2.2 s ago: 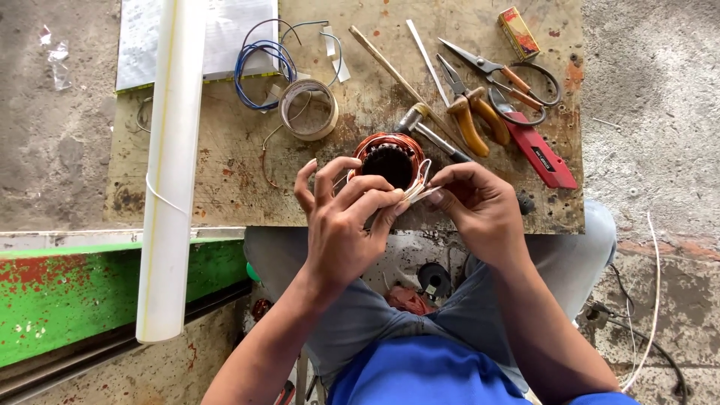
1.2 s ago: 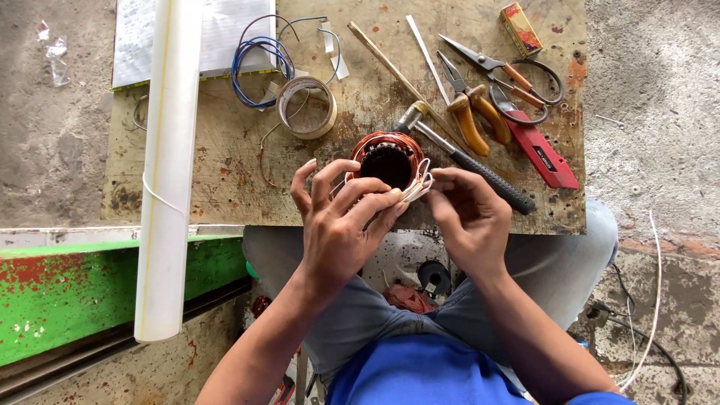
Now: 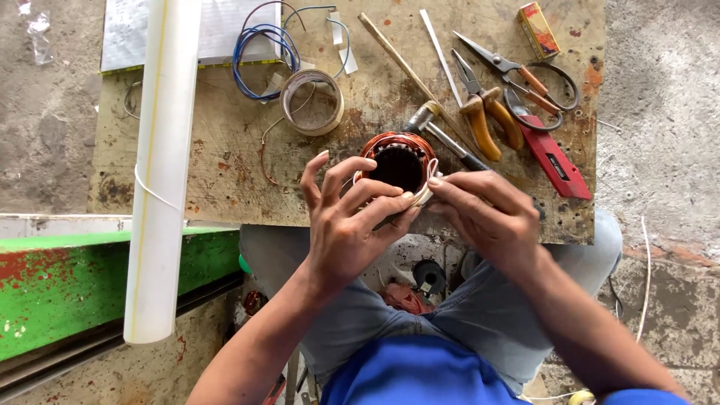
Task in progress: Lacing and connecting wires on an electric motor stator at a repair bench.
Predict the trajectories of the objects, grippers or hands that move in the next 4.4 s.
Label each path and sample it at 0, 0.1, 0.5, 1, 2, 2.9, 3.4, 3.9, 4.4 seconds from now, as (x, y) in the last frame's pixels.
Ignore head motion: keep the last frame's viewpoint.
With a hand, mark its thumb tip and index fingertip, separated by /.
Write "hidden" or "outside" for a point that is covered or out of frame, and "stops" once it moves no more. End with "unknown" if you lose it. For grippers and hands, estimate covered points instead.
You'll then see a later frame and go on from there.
left hand: (411, 198)/(411, 203) (412, 199)/(411, 203) (410, 209)/(410, 202) (410, 208)/(410, 201) (378, 214)/(392, 201) (391, 215)/(388, 208) (393, 216)/(390, 203) (388, 212)/(390, 211) (399, 211)/(394, 219)
right hand: (432, 197)/(430, 183) (431, 193)/(422, 186) (430, 191)/(430, 201) (420, 204)/(420, 201) (409, 216)/(399, 198) (409, 222)/(392, 200) (409, 220)/(393, 204) (410, 210)/(404, 206) (417, 220)/(402, 207)

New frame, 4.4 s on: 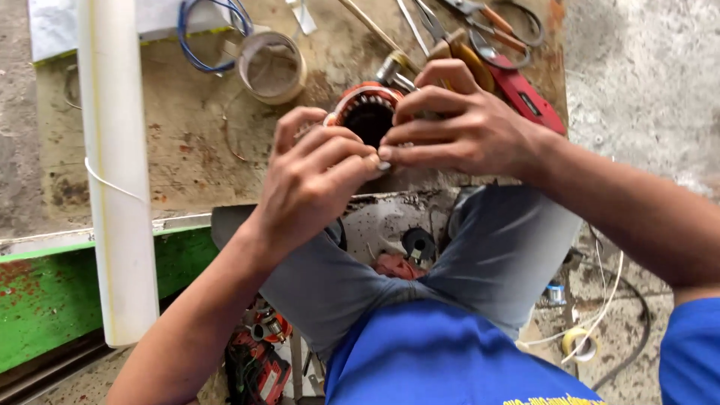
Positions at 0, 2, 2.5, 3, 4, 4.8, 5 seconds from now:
thin copper tie wire: hidden hidden (585, 88) outside (382, 68) (450, 128) (455, 132)
right hand: (401, 165)/(383, 153) (497, 150)/(508, 148) (580, 88)/(589, 82) (707, 28)/(710, 36) (362, 87)/(366, 80) (497, 131)/(485, 105) (506, 131)/(493, 112)

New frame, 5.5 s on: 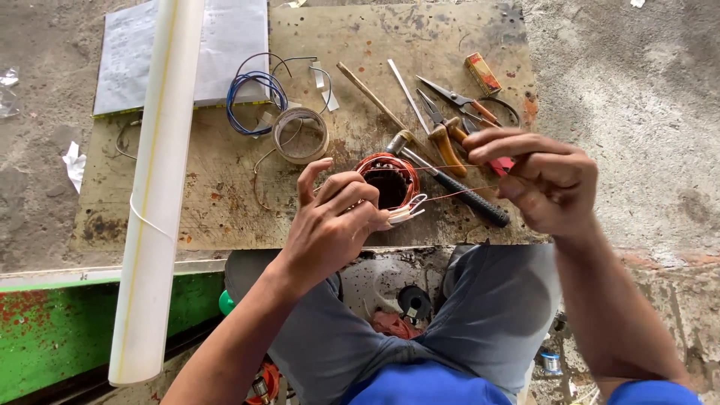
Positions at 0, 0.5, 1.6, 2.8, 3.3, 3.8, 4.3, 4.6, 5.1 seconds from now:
thin copper tie wire: (452, 194) (475, 148) (569, 8) (412, 235) (414, 233) (408, 226) (408, 228) (414, 224) (409, 218)
left hand: (388, 215)/(374, 223) (389, 220)/(375, 217) (389, 220)/(385, 218) stops
right hand: (499, 184)/(506, 195) (494, 151)/(488, 150) (567, 31)/(546, 5) (425, 234)/(420, 232) (419, 238)/(419, 233) (415, 230)/(416, 227) (406, 232)/(413, 228) (417, 226)/(420, 228) (413, 224)/(413, 223)

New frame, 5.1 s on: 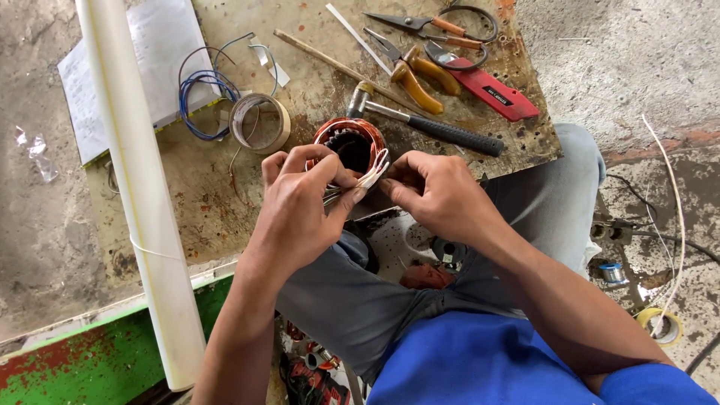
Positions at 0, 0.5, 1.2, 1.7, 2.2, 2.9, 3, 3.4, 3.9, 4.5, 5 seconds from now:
copper-wound motor stator with white leads: (349, 151) (348, 151) (349, 152) (351, 151) (361, 150) (349, 152) (346, 151) (346, 150) (345, 151) (344, 148) (334, 138)
thin copper tie wire: (381, 180) (381, 180) (386, 186) (410, 181) (396, 217) (377, 192) (377, 191) (376, 194) (371, 193) (370, 188) (376, 195)
left hand: (357, 192)/(351, 189) (356, 194)/(350, 190) (358, 194)/(352, 189) (358, 195)/(352, 190) (369, 193)/(361, 188) (355, 195)/(348, 190) (354, 196)/(347, 190) (353, 194)/(347, 189) (353, 194)/(347, 190) (353, 191)/(348, 188) (340, 170)/(334, 181)
right hand: (385, 186)/(389, 183) (387, 186)/(385, 184) (397, 187)/(394, 188) (419, 182)/(407, 181) (402, 214)/(392, 220) (388, 192)/(380, 194) (390, 196)/(382, 191) (385, 194)/(384, 192) (380, 192)/(375, 192) (374, 196)/(374, 192) (384, 204)/(380, 191)

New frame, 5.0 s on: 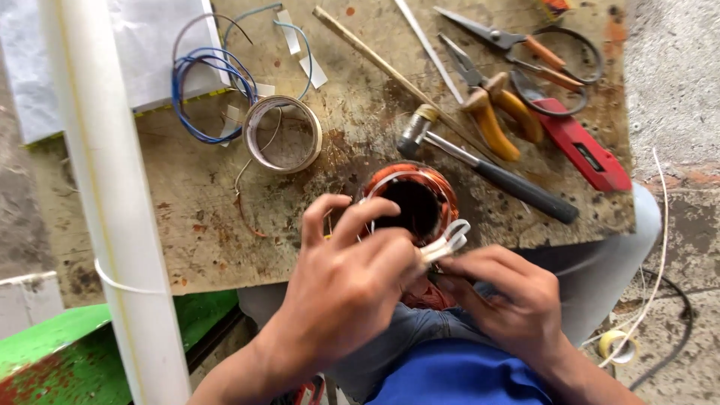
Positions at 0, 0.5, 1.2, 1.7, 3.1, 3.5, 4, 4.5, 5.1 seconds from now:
copper-wound motor stator with white leads: (408, 208) (400, 200) (400, 206) (399, 220) (405, 232) (406, 236) (397, 241) (395, 234) (405, 236)
thin copper tie wire: (435, 268) hidden hidden hidden (449, 283) (426, 284) (457, 284) stops
left hand: (415, 255)/(405, 270) (404, 228)/(401, 251) (406, 247)/(404, 262) (413, 273)/(409, 273) (412, 277)/(405, 277) (414, 282)/(406, 280) (413, 284)/(398, 292) (408, 282)/(401, 289) (418, 284)/(400, 284)
right hand: (445, 281)/(443, 265) (446, 279)/(450, 267) (434, 278)/(444, 267) (450, 276)/(452, 233) (427, 294)/(437, 278) (435, 334)/(441, 288) (395, 70)/(397, 49) (310, 80)/(303, 67) (333, 88)/(314, 66)

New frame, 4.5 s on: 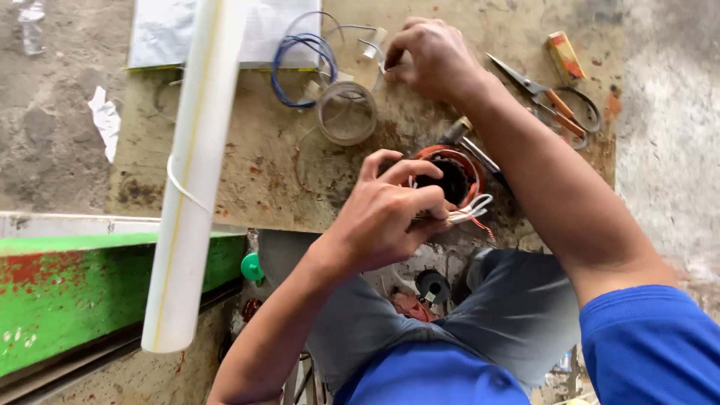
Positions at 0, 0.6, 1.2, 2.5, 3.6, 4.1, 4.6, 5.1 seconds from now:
copper-wound motor stator with white leads: (443, 180) (451, 184) (455, 186) (458, 185) (457, 182) stops
small white insulation paper strip: (381, 74) hidden hidden (484, 206) (490, 231) (479, 225) (478, 235) (479, 228)
left hand: (443, 223)/(439, 224) (450, 227)/(438, 221) (451, 229)/(445, 221) (458, 231)/(451, 220) stops
right hand: (387, 76)/(384, 65) (403, 85)/(394, 66) (407, 79)/(395, 74) (507, 202)/(509, 196) (507, 228)/(515, 225) (496, 227)/(498, 224) (493, 235)/(501, 233) (491, 231)/(499, 233)

